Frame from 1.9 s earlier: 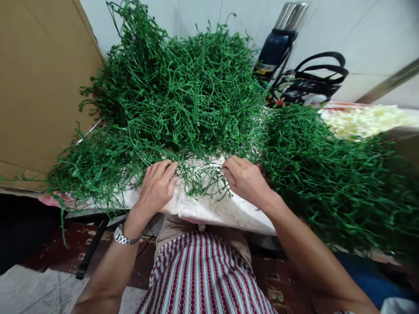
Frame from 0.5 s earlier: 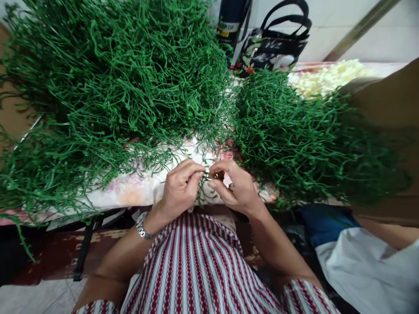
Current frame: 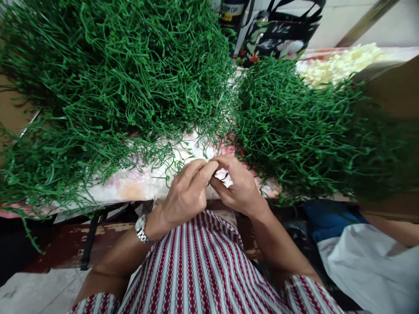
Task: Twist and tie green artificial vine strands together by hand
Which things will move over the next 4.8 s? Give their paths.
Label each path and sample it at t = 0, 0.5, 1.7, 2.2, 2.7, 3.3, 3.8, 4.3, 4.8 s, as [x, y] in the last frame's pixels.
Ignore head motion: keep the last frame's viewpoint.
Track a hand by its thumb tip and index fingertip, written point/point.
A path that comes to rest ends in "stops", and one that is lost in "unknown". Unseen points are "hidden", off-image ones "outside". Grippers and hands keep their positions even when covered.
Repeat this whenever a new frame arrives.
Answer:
small bunch of green artificial vine strands: [207, 181] [204, 185] [198, 192] [184, 198] [185, 185] [186, 184] [187, 191] [185, 188] [191, 191]
left hand: [203, 180]/[221, 165] [200, 178]/[206, 183] [197, 182]/[202, 185] [190, 183]/[195, 187] [189, 168]/[190, 170] [189, 181]/[190, 181] [192, 186]/[191, 190] [190, 193]/[184, 199] [189, 189]/[184, 194]
right hand: [213, 176]/[211, 163] [206, 185]/[205, 177] [199, 186]/[201, 188] [239, 177]/[234, 176] [248, 159]/[244, 147] [195, 183]/[192, 180] [193, 191]/[197, 191] [192, 196]/[193, 198] [228, 166]/[220, 169]

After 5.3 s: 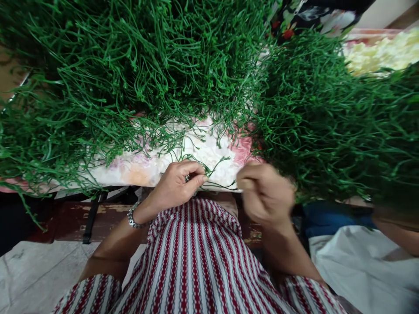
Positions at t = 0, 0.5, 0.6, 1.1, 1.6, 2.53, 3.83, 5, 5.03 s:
small bunch of green artificial vine strands: [206, 176] [202, 173] [203, 176] [198, 179] [199, 175] [197, 169] [201, 170] [194, 195] [195, 193]
left hand: [205, 176]/[201, 182] [206, 178]/[199, 187] [207, 181]/[199, 189] [199, 176]/[190, 183] [205, 157]/[201, 166] [201, 144]/[198, 153] [197, 169]/[199, 174] [190, 193]/[186, 200] [191, 189]/[188, 196]

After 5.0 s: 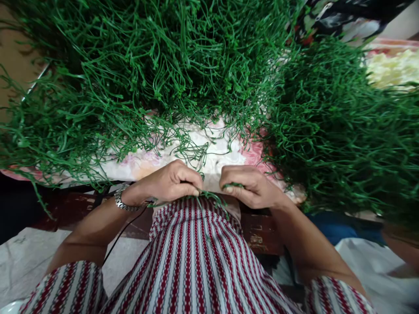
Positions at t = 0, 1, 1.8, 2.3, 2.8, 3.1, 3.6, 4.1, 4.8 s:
small bunch of green artificial vine strands: [207, 197] [218, 201] [212, 208] [197, 163] [190, 164] [194, 173] [204, 161] [216, 173] [210, 192]
left hand: [203, 192]/[199, 199] [201, 196]/[200, 206] [189, 195]/[187, 207] [199, 159]/[198, 163] [190, 145]/[196, 151] [182, 161]/[196, 167] [169, 176]/[183, 176] [222, 165]/[225, 160] [223, 155]/[220, 161]
right hand: [221, 191]/[222, 196] [216, 194]/[220, 199] [217, 208]/[221, 216] unknown

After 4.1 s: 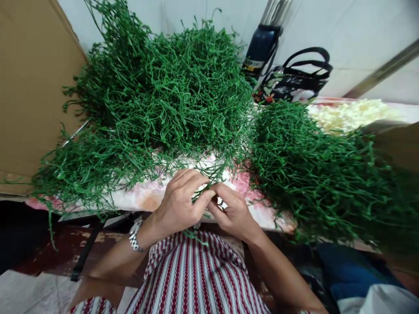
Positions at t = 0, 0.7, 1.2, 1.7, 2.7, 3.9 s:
small bunch of green artificial vine strands: [203, 197] [200, 214] [202, 215] [203, 208] [193, 224] [204, 219]
left hand: [207, 190]/[209, 187] [208, 183]/[206, 188] [208, 193]/[208, 187] [205, 202]/[209, 206] [205, 199]/[206, 203] [198, 211]/[201, 217]
right hand: [209, 198]/[209, 201] [209, 214]/[204, 211] [220, 198]/[212, 195] [213, 205]/[214, 200] [211, 198]/[209, 199] [206, 213]/[207, 218]

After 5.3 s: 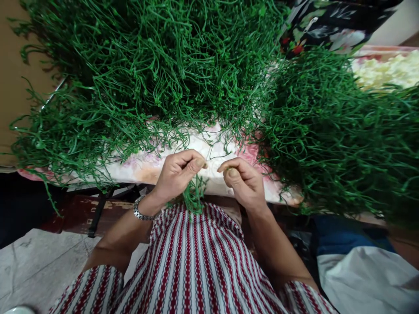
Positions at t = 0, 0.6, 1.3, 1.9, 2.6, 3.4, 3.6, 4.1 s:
small bunch of green artificial vine strands: [194, 192] [200, 196] [193, 201] [202, 192] [205, 206] [204, 197] [205, 199] [197, 205]
left hand: [206, 163]/[206, 170] [213, 175]/[211, 174] [210, 185]/[201, 192] [208, 173]/[210, 173] [209, 195]/[206, 199] [210, 174]/[211, 174] [210, 175]/[210, 178] [197, 157]/[194, 165]
right hand: [227, 170]/[219, 170] [209, 183]/[211, 180] [215, 194]/[218, 200] [210, 176]/[209, 179] [211, 199]/[222, 202] [206, 183]/[206, 181] [208, 184]/[208, 184] [224, 189]/[218, 192]

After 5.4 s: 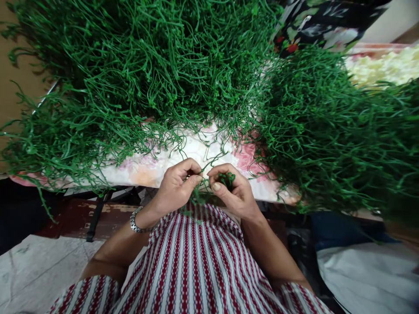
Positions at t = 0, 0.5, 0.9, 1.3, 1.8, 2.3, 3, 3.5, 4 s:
small bunch of green artificial vine strands: [202, 192] [198, 193] [197, 195] [201, 193] [198, 188] [200, 190] [201, 204] [203, 193] [205, 192]
left hand: [201, 177]/[199, 178] [208, 182]/[208, 184] [207, 182]/[205, 185] [210, 181]/[216, 176] [205, 161]/[214, 157] [202, 181]/[202, 185] [206, 192]/[200, 194] [205, 179]/[199, 184] [201, 179]/[205, 183]
right hand: [211, 185]/[209, 175] [206, 188]/[202, 165] [215, 181]/[207, 174] [211, 183]/[206, 161] [198, 186]/[200, 184] [202, 189]/[204, 190] [209, 197]/[214, 204] [211, 179]/[207, 184] [206, 184]/[204, 184]

